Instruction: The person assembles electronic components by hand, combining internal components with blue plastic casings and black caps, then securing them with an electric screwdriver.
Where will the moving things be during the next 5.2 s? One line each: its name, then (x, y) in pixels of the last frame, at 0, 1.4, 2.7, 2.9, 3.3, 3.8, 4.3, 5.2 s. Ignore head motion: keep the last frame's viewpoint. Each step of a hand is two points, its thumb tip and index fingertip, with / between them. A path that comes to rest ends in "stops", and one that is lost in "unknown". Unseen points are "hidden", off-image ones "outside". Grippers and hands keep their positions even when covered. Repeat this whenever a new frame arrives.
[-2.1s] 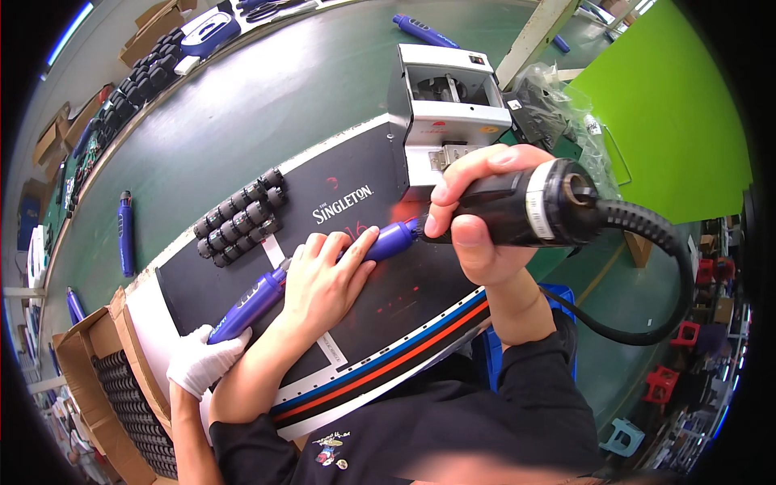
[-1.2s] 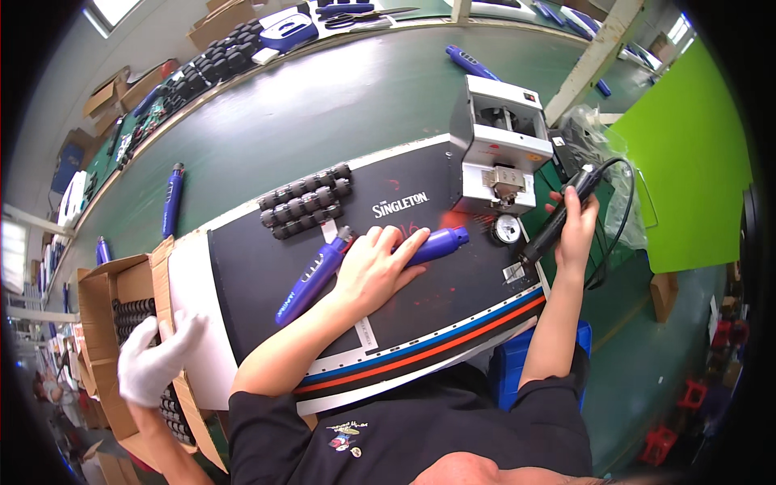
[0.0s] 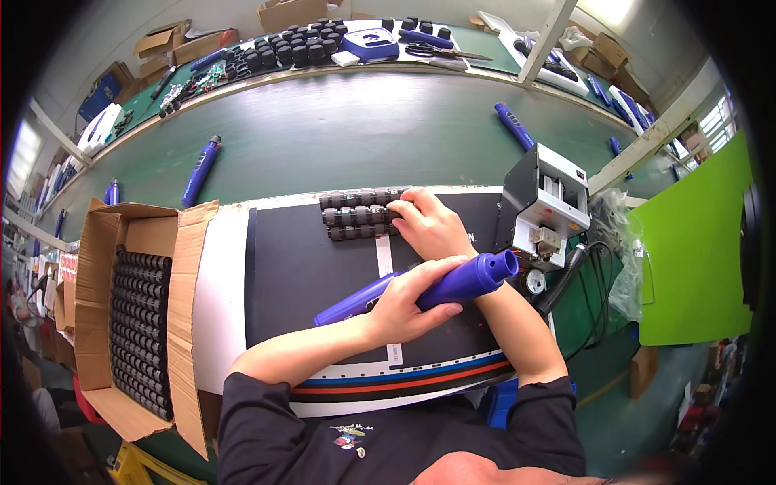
black electric screwdriver: (563, 279) (563, 279) (563, 279) (563, 279) (559, 282) (552, 281) (616, 317) (629, 235)
blue plastic casing: (458, 283) (457, 266) (439, 269) (452, 228) (270, 138) (296, 152) stops
blue plastic casing: (514, 126) (514, 126) (514, 126) (514, 126) (514, 126) (453, 125) (427, 125) (462, 287)
black cap: (395, 211) (516, 267) (501, 274) (518, 218) (279, 115) (313, 121) stops
left hand: (458, 312)/(461, 260) (418, 278)/(441, 245) (419, 283)/(429, 259) (436, 248)/(432, 208) (261, 159)/(246, 145) (472, 130)/(465, 109) (433, 141)/(415, 117) (454, 301)/(479, 274)
right hand: (396, 223)/(394, 206) (494, 282)/(500, 264) (474, 291)/(484, 275) (514, 296)/(504, 262) (582, 266)/(589, 252) (558, 267)/(582, 254) (651, 308)/(633, 288) (621, 227)/(640, 198)

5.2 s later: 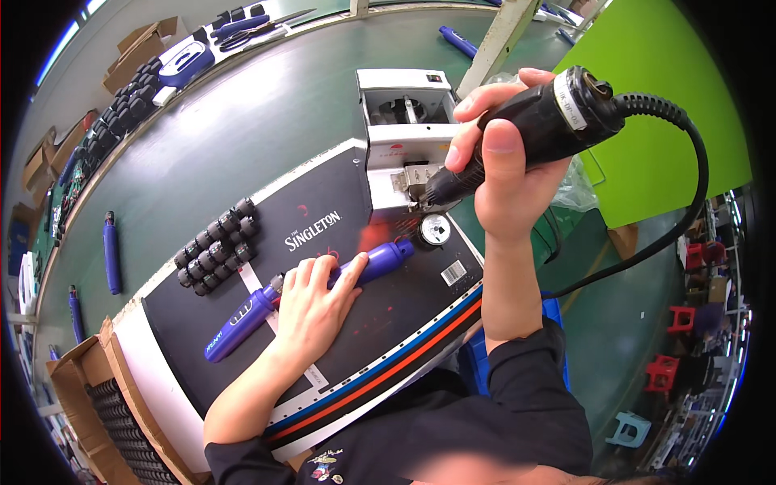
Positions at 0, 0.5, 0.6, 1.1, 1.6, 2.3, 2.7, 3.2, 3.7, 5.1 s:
black electric screwdriver: (527, 131) (519, 185) (509, 184) (497, 226) (508, 203) (475, 219) (475, 219) (475, 219) (475, 219) (588, 193)
blue plastic casing: (241, 324) (241, 324) (241, 324) (241, 324) (241, 324) (241, 324) (241, 324) (241, 324) hidden (269, 320)
blue plastic casing: (367, 264) (371, 265) (372, 264) (363, 267) (281, 270) (261, 254) (279, 285) (279, 285) (278, 293) (140, 242)
black cap: hidden hidden hidden hidden hidden (314, 251) (339, 250) (338, 260) (339, 268) (142, 197)
left hand: (355, 292)/(363, 255) (354, 291)/(361, 254) (354, 291)/(361, 254) (356, 290)/(364, 255) (290, 276)/(278, 242) (309, 266)/(291, 238) (299, 286)/(275, 243) (300, 292)/(285, 250) (301, 299)/(284, 262) (279, 342)/(245, 319)
right hand: (495, 130)/(520, 68) (482, 212)/(502, 113) (461, 212)/(488, 117) (454, 256)/(485, 173) (526, 169)/(516, 164) (343, 278)/(320, 226) (345, 268)/(336, 235) (348, 279)/(339, 246) (346, 284)/(335, 252) (640, 173)/(623, 117)

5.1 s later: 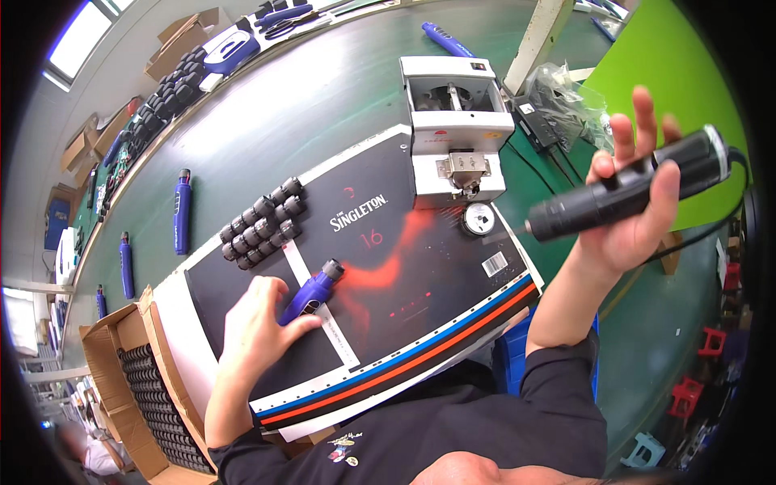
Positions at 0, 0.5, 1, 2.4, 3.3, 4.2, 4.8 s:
black electric screwdriver: (624, 188) (561, 123) (539, 116) (462, 199) (534, 179) (499, 186) (502, 195)
blue plastic casing: (306, 298) (363, 268) (378, 256) (365, 260) (345, 259) (153, 193) (159, 241)
blue plastic casing: (447, 41) (447, 41) (447, 41) (447, 41) (447, 41) (447, 41) (395, 23)
left hand: (314, 321)/(283, 297) (359, 289)/(352, 255) (371, 274)/(367, 250) (380, 280)/(373, 244) (338, 251)/(352, 232) (179, 180)/(177, 175) (353, 84)/(347, 60)
right hand: (676, 169)/(660, 108) (486, 118)/(533, 61) (478, 113)/(512, 65) (413, 270)/(418, 154) (548, 144)/(538, 143) (490, 166)/(510, 146) (498, 181)/(521, 157)

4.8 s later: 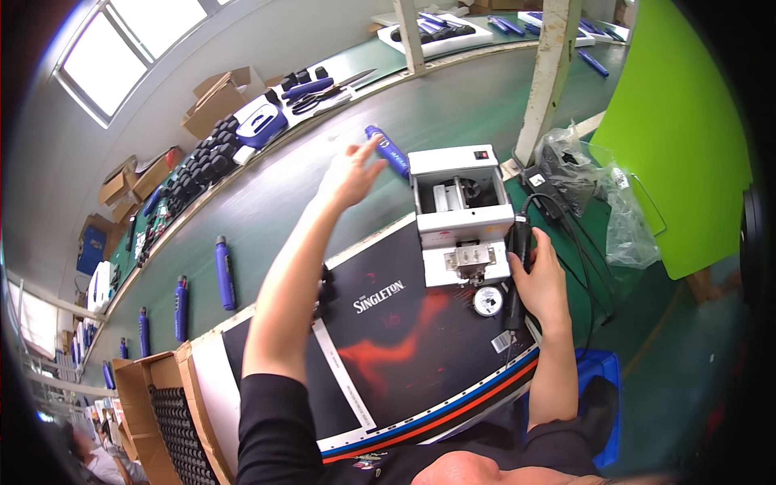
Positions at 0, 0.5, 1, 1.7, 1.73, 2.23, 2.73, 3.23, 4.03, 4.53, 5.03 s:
black electric screwdriver: (518, 269) (544, 250) (608, 295) (534, 274) (533, 278) (494, 290) (505, 311) (532, 292) (510, 279) stops
blue plastic casing: (389, 152) (332, 178) (413, 355) (415, 347) (415, 346) (414, 347) (413, 348) (409, 357) (362, 384) (336, 350) (358, 338)
black cap: hidden hidden hidden hidden hidden hidden hidden hidden (313, 272) (362, 249) (422, 315)
left hand: (377, 165)/(371, 140) (341, 189)/(322, 178) (409, 358)/(408, 330) (412, 360)/(415, 330) (412, 361)/(416, 331) unknown
right hand: (513, 257)/(536, 230) (567, 229)/(552, 217) (587, 293)/(648, 174) (509, 261)/(540, 188) (513, 275)/(541, 198) (447, 312)/(479, 230) (452, 334)/(492, 262) (566, 275)/(549, 222) (346, 281)/(334, 263) (376, 258)/(361, 220) (438, 323)/(429, 293)

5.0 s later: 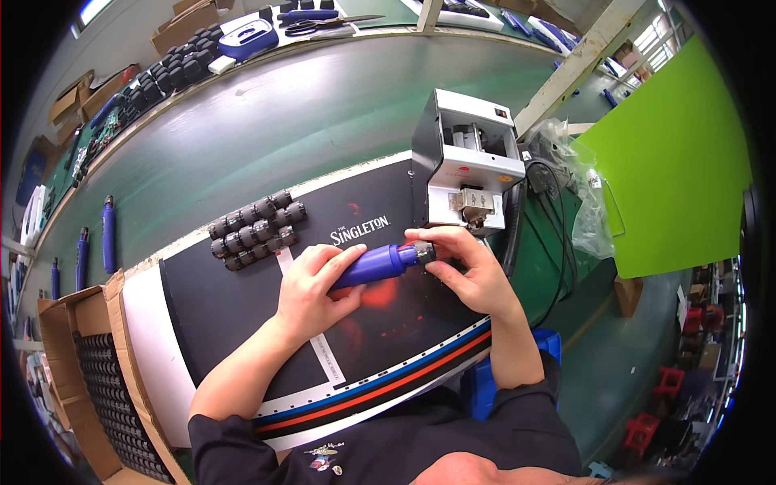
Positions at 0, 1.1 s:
blue plastic casing: (364, 267) (356, 283)
black cap: (424, 252) (406, 275)
left hand: (356, 286)/(364, 247) (353, 300)/(353, 263)
right hand: (430, 266)/(428, 232) (404, 288)/(403, 268)

